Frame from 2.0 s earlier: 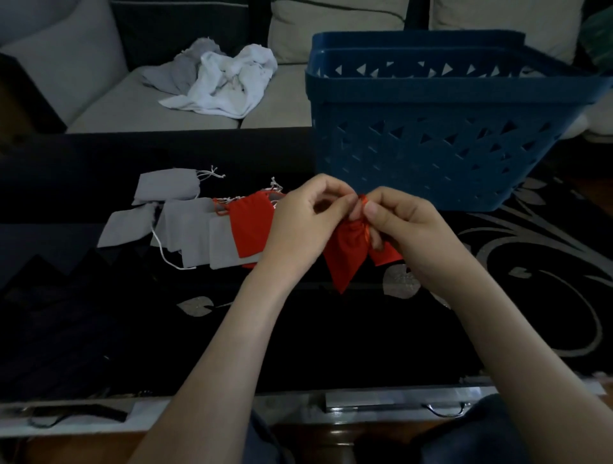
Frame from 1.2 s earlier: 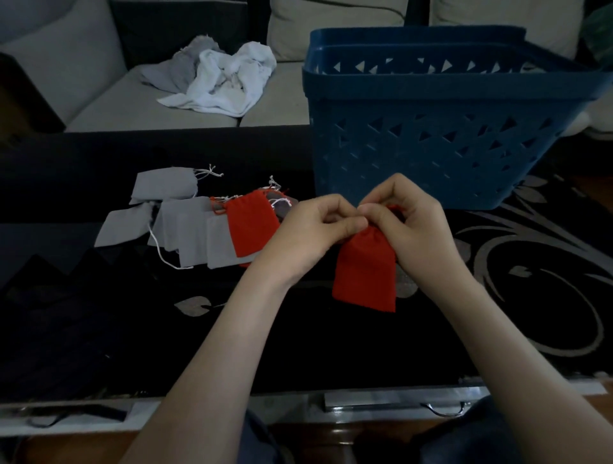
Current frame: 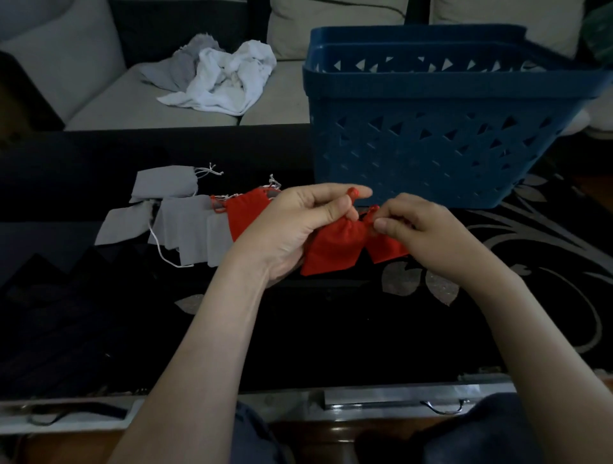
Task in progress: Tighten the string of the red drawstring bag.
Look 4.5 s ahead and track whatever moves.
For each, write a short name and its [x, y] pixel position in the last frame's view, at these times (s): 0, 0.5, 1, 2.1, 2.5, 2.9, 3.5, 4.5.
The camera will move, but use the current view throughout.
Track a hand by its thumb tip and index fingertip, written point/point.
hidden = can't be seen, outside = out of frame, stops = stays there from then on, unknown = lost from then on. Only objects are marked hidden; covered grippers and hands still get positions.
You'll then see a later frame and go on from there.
red drawstring bag: [335, 246] [343, 247] [340, 245] [346, 255] [356, 264] [351, 261] [356, 255] [373, 262]
left hand: [353, 200]/[367, 192] [353, 202]/[363, 204] [349, 197]/[359, 200] [357, 198]/[361, 211] [358, 211]/[365, 215] [358, 205]/[365, 207] [361, 200]/[368, 201] [365, 227]/[368, 226]
right hand: [374, 223]/[370, 233] [364, 206]/[354, 214] [364, 207]/[350, 203] [361, 205]/[359, 211] [367, 206]/[366, 208] [354, 219]/[354, 226] [356, 210]/[363, 224] [360, 227]/[365, 231]

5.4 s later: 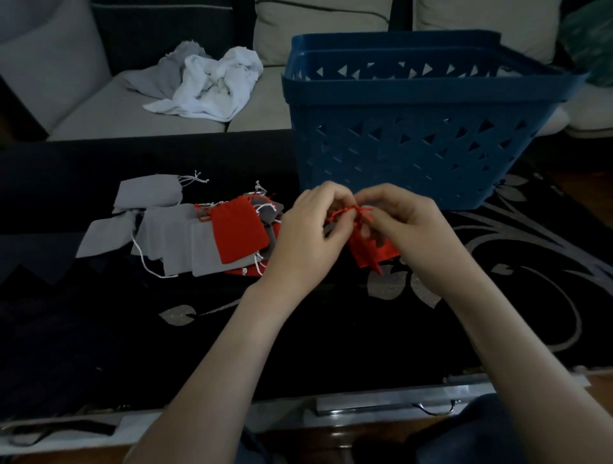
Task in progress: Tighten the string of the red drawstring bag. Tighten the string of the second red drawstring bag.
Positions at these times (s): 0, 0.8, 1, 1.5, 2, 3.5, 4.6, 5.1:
red drawstring bag: [365, 243] [371, 235] [373, 231] [377, 232] [389, 246] [369, 253] stops
red drawstring bag: [238, 230] [238, 230] [238, 230] [238, 230] [238, 230] [238, 227] [322, 238] [335, 247]
left hand: [351, 210]/[352, 206] [338, 200]/[339, 200] [322, 210]/[333, 209] [356, 213]/[349, 224] [382, 233]/[364, 231] [235, 225]/[238, 226] [317, 202]/[329, 201] [309, 179]/[340, 201]
right hand: [362, 208]/[347, 206] [370, 201]/[368, 208] [376, 206]/[374, 212] [374, 211]/[370, 208] [371, 228]/[362, 210] [256, 248]/[254, 236] [345, 198]/[324, 215] [353, 209]/[347, 216]

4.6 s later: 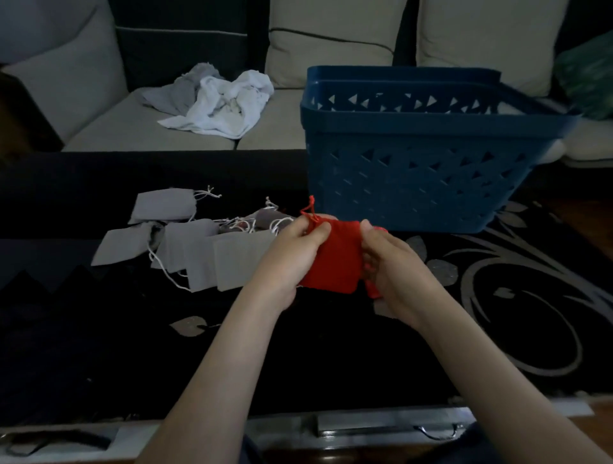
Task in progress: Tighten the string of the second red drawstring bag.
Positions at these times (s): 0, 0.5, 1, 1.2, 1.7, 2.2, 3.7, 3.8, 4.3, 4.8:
red drawstring bag: [335, 256] [350, 265] [331, 246] [333, 252] [312, 245] [311, 249] [334, 282] [334, 282] [316, 283] [310, 280]
left hand: [330, 222]/[342, 221] [324, 201]/[353, 223] [284, 208]/[319, 218] [284, 214]/[293, 219] [272, 217]/[286, 223] [279, 208]/[290, 219] [328, 237]/[326, 254] [331, 236]/[330, 251] [336, 253]/[328, 256] [325, 249]/[322, 250]
right hand: [358, 220]/[338, 235] [365, 230]/[359, 236] [385, 219]/[376, 230] [411, 204]/[408, 216] [356, 230]/[375, 202] [319, 243]/[320, 245] [338, 242]/[337, 245] [341, 241]/[339, 246] [353, 245]/[355, 250] [387, 243]/[390, 244]

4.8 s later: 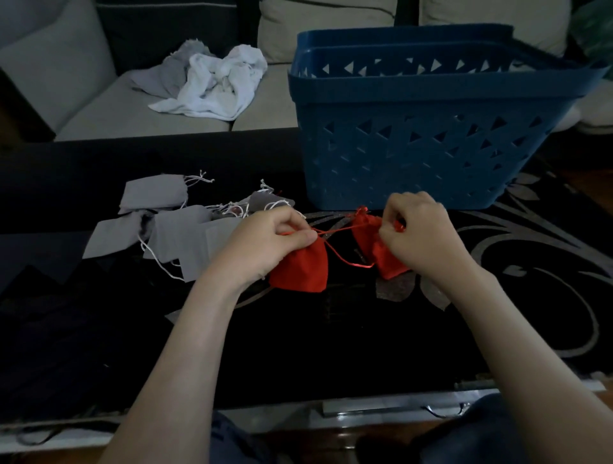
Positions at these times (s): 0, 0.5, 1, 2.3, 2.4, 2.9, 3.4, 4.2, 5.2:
red drawstring bag: [303, 266] [320, 262] [319, 276] [338, 261] [340, 267] [363, 269] [335, 251] [354, 257] [355, 256]
left hand: [319, 232]/[315, 234] [331, 220]/[336, 225] [303, 193]/[317, 220] [327, 219]/[319, 210] [333, 227]/[327, 225] [342, 229]/[350, 248] [318, 191]/[323, 213] [315, 216]/[315, 210] [327, 208]/[328, 207]
right hand: [385, 223]/[389, 224] [318, 234]/[311, 238] [333, 237]/[337, 253] [331, 227]/[340, 237] [329, 229]/[337, 235] [332, 215]/[337, 209] [313, 241]/[311, 218] [324, 231]/[321, 228] [347, 206]/[340, 192]

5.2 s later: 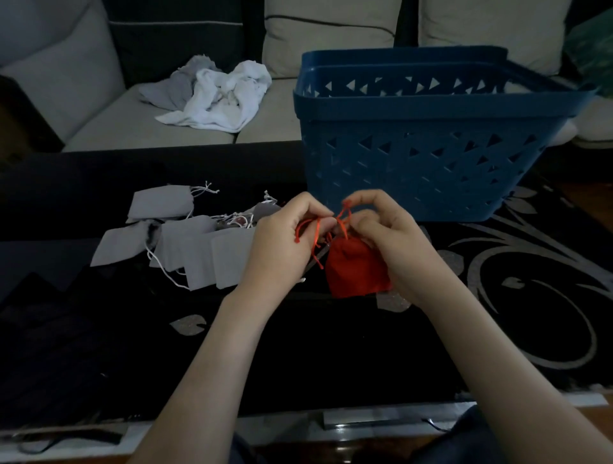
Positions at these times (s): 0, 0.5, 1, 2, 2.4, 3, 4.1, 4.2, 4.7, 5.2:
red drawstring bag: [356, 267] [347, 241] [361, 264] [326, 269] [333, 272] [329, 257] [330, 261] [334, 258] [356, 271] [343, 278]
left hand: [330, 220]/[330, 219] [310, 203]/[316, 214] [290, 205]/[301, 210] [332, 221]/[337, 227] [341, 235]/[342, 241] [341, 223]/[346, 234] [329, 207]/[340, 209] [327, 207]/[337, 203] [343, 229]/[342, 226] [335, 233]/[348, 234]
right hand: [349, 219]/[342, 206] [373, 193]/[372, 198] [383, 193]/[375, 184] [336, 223]/[336, 222] [337, 218]/[340, 220] [338, 214]/[320, 206] [345, 223]/[351, 251] [351, 218]/[365, 249] [354, 218]/[349, 228] [344, 231]/[340, 202]

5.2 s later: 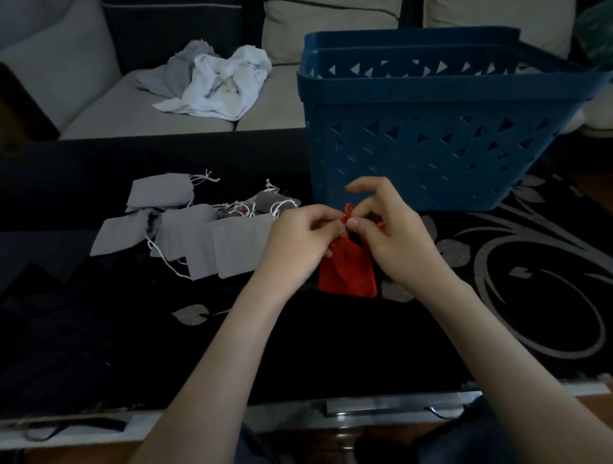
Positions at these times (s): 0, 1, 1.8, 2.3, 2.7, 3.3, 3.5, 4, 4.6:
red drawstring bag: [348, 267] [355, 269] [342, 274] [398, 254] [370, 269] [371, 271] [369, 274] [365, 278] [370, 257]
left hand: [340, 222]/[353, 223] [342, 212]/[353, 224] [350, 217]/[359, 220] [362, 204]/[365, 206] [362, 220]/[367, 218] [354, 238]/[355, 237] [349, 237]/[351, 237] [341, 237]/[346, 231] [348, 221]/[351, 214]
right hand: [349, 219]/[346, 189] [347, 214]/[350, 216] [343, 231]/[347, 236] [362, 203]/[357, 223] [361, 227]/[365, 235] [355, 232]/[354, 238] [355, 227]/[354, 237] [354, 222]/[360, 233] [358, 221]/[344, 216]

